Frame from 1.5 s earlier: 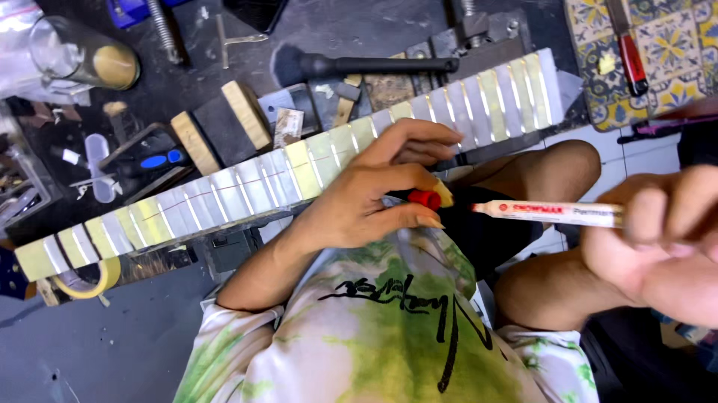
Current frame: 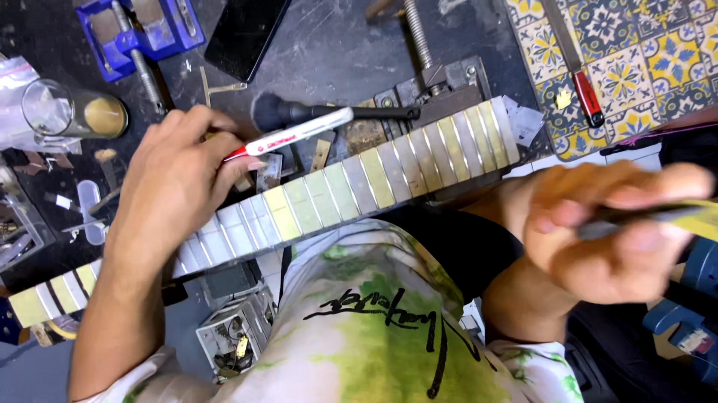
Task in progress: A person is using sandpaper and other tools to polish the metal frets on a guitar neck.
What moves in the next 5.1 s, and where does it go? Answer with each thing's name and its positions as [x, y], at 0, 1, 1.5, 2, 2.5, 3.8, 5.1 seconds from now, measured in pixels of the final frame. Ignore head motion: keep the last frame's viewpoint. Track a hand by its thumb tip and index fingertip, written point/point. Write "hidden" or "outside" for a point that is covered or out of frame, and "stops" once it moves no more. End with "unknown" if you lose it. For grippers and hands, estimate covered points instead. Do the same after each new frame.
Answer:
white marker pen: [292, 134] [294, 151] stops
red marker cap: [236, 156] [247, 168] stops
sandpaper strip wrapped on a small fret file: [662, 217] [550, 222] [512, 200] [489, 204] [495, 209] [538, 269] [588, 308]
left hand: [258, 165]/[239, 151] [461, 242]/[456, 176] [442, 210]/[431, 164] [440, 204]/[433, 158] [442, 213]/[437, 171] [457, 253]/[454, 224] [418, 307]/[420, 255]
right hand: [640, 226]/[628, 209] [468, 238]/[483, 214] [491, 212]/[482, 196] [474, 220]/[464, 206] [476, 219]/[468, 205] [448, 275]/[491, 243] [472, 271]/[500, 270]

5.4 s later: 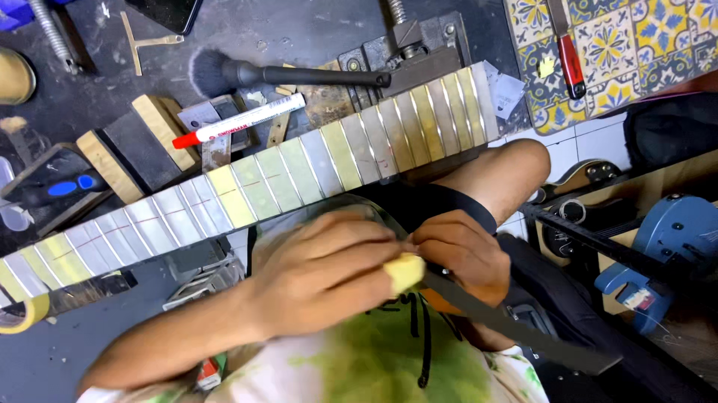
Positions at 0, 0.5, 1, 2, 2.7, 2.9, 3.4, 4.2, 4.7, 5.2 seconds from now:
sandpaper strip wrapped on a small fret file: [499, 322] [430, 323] [409, 299] [465, 250] [436, 226] [441, 183] [420, 226] [422, 236] [431, 217] [418, 128]
left hand: [399, 280]/[403, 263] [397, 276]/[404, 286] [372, 253]/[380, 264] [332, 166]/[316, 169] [354, 178]/[325, 167] [351, 173]/[322, 166] [350, 168]/[322, 163] [352, 171]/[321, 165] [351, 178]/[326, 162] [353, 177]/[329, 161]
right hand: [418, 277]/[413, 248] [426, 247]/[410, 242] [386, 229]/[373, 215] [402, 175]/[422, 178] [391, 162]/[407, 159] [369, 110]/[393, 110] [391, 176]/[408, 172] [396, 176]/[411, 170] [380, 132]/[396, 134] [361, 85]/[377, 96]

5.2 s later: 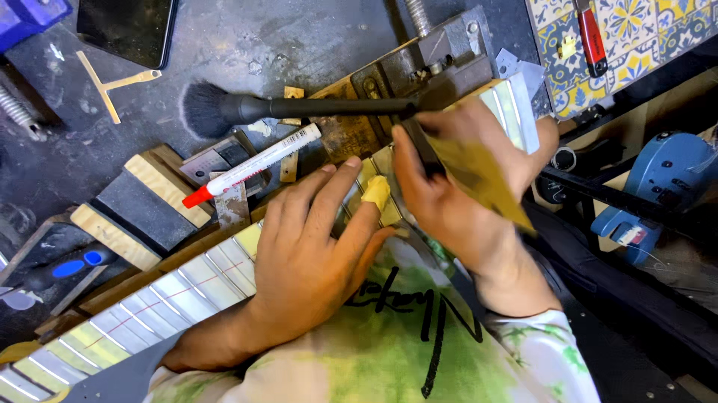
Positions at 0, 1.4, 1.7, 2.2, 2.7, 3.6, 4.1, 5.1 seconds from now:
sandpaper strip wrapped on a small fret file: [466, 168] [458, 170] [482, 284] [494, 185] [478, 244] [455, 131] [473, 226] [526, 358]
left hand: [395, 224]/[364, 208] [393, 227]/[365, 212] [393, 224]/[362, 217] [393, 228]/[361, 220] [394, 224]/[361, 221] [394, 227]/[360, 221] [394, 227]/[362, 221] [419, 351]/[417, 319]
right hand: [393, 124]/[411, 133] [399, 124]/[414, 131] [435, 205]/[453, 204] [405, 136]/[424, 148] [409, 157]/[428, 149] [403, 122]/[421, 120] [406, 153]/[423, 147] [425, 347]/[428, 329]

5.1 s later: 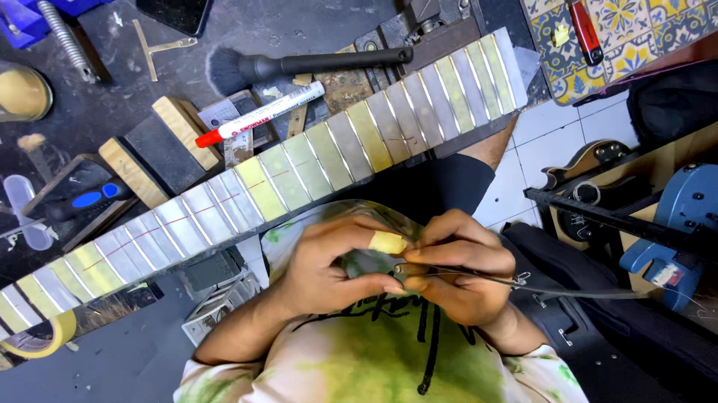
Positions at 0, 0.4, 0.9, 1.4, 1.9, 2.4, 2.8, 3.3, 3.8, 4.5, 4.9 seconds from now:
sandpaper strip wrapped on a small fret file: [510, 284] [481, 284] [488, 242] [492, 230] [514, 290] [494, 336] [452, 316] [426, 295] [487, 230] [401, 56] [429, 199]
left hand: [401, 285]/[398, 242] [372, 296]/[374, 255] [412, 246]/[415, 212] [417, 241]/[410, 199] [424, 279]/[417, 238] [401, 316]/[414, 260] [396, 258]/[401, 259] [364, 246]/[368, 230] [359, 166]/[332, 153] [351, 161]/[327, 151] [368, 179]/[379, 148]
right hand: [406, 275]/[410, 258] [378, 296]/[382, 269] [502, 248]/[431, 234] [443, 246]/[446, 243] [449, 276]/[444, 269] [405, 275]/[419, 265] [394, 269]/[400, 246] [403, 226]/[398, 214] [415, 160]/[429, 159] [361, 58]/[386, 58] [385, 177]/[396, 163]

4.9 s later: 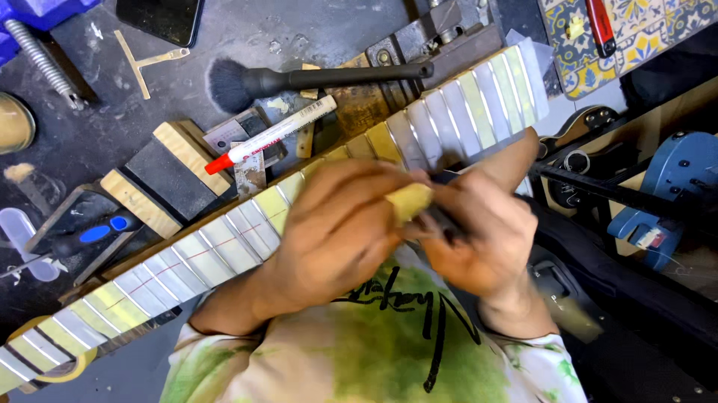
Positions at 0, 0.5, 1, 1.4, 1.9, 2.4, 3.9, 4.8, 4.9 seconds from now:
sandpaper strip wrapped on a small fret file: [466, 241] [463, 318] [465, 313] [521, 256] [502, 241] [492, 244] [471, 216] [464, 184] [487, 252]
left hand: [409, 231]/[415, 194] [429, 261]/[419, 261] [448, 292]/[434, 285] [381, 210]/[346, 179] [375, 187]/[346, 165] [374, 191]/[346, 154] [390, 197]/[360, 159] stops
right hand: [415, 212]/[422, 193] [450, 245]/[427, 223] [442, 244]/[423, 230] [437, 184]/[451, 181] [431, 172]/[445, 169] [422, 166]/[442, 157] [417, 145]/[432, 137] [415, 121]/[415, 130] [424, 172]/[437, 161]

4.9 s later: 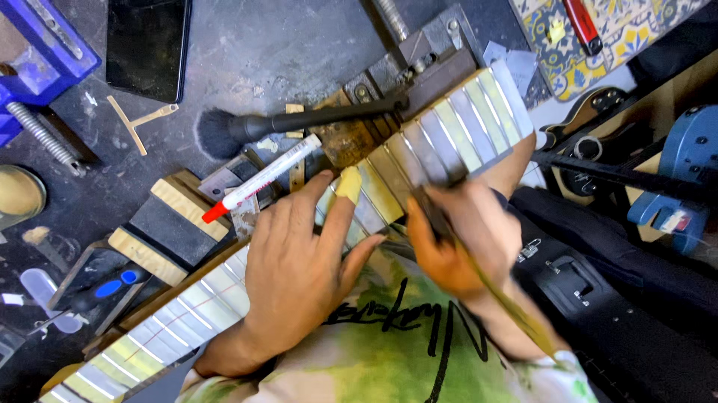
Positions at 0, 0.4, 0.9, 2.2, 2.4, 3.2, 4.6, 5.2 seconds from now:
sandpaper strip wrapped on a small fret file: [482, 280] [404, 172] [451, 242] [462, 265] [400, 177] [419, 106] [513, 318] [490, 292]
left hand: [384, 234]/[344, 200] [384, 235]/[348, 199] [381, 231]/[348, 206] [383, 230]/[349, 208] [383, 237]/[347, 205] [383, 237]/[346, 209] [423, 327]/[414, 293] [421, 285]/[412, 253]
right hand: [412, 202]/[423, 191] [382, 143]/[391, 150] [404, 181]/[411, 174] [418, 196]/[424, 195] [381, 141]/[387, 154] [347, 96]/[369, 92] [431, 342]/[426, 313] [467, 298]/[447, 273]

